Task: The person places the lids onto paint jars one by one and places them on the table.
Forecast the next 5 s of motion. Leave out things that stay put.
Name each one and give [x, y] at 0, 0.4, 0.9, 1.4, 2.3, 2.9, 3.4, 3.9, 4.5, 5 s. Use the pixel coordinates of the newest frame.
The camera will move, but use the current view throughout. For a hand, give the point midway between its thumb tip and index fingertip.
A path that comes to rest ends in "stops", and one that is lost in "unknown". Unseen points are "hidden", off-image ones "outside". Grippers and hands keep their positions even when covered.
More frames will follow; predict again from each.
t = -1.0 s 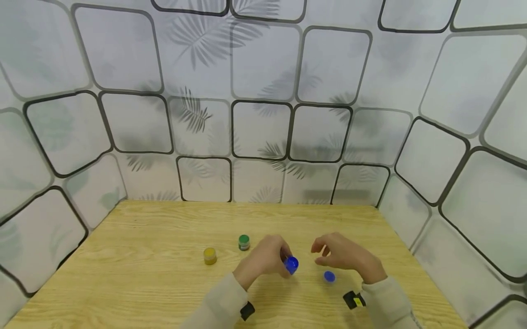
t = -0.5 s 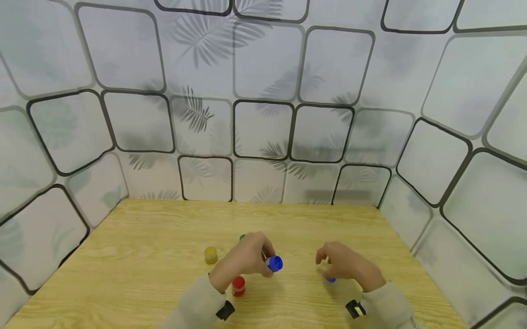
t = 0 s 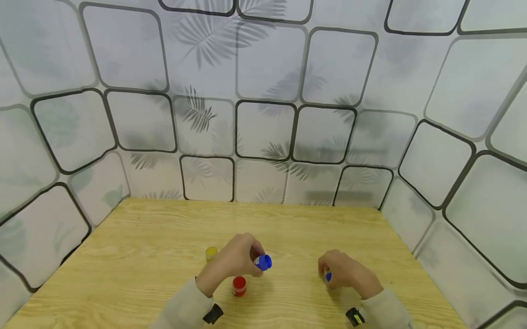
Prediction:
blue jar lid: [329, 277] [326, 276] [312, 267] [291, 255] [280, 258] [275, 259] [269, 260] [266, 262] stops
right hand: [325, 281] [323, 279] [307, 269] [287, 257] [276, 260] [272, 261] [266, 262] stops

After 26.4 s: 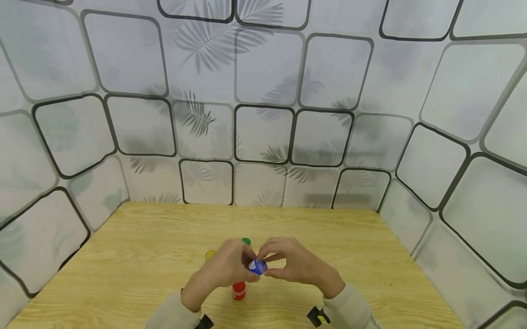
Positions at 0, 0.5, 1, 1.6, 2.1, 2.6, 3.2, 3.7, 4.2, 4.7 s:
blue paint jar: [256, 268] [256, 268] [256, 268] [257, 268] [257, 268] [257, 267] [259, 266] [258, 264] [270, 252] [278, 249]
blue jar lid: [261, 265] [261, 265] [261, 265] [261, 265] [262, 265] [262, 264] [264, 262] [262, 262] [272, 249] [280, 246]
left hand: [260, 273] [261, 274] [262, 275] [261, 274] [261, 274] [262, 274] [264, 270] [262, 269] [270, 256] [276, 253]
right hand: [259, 269] [259, 268] [259, 267] [260, 268] [260, 269] [260, 267] [262, 266] [273, 253] [286, 241] [295, 245]

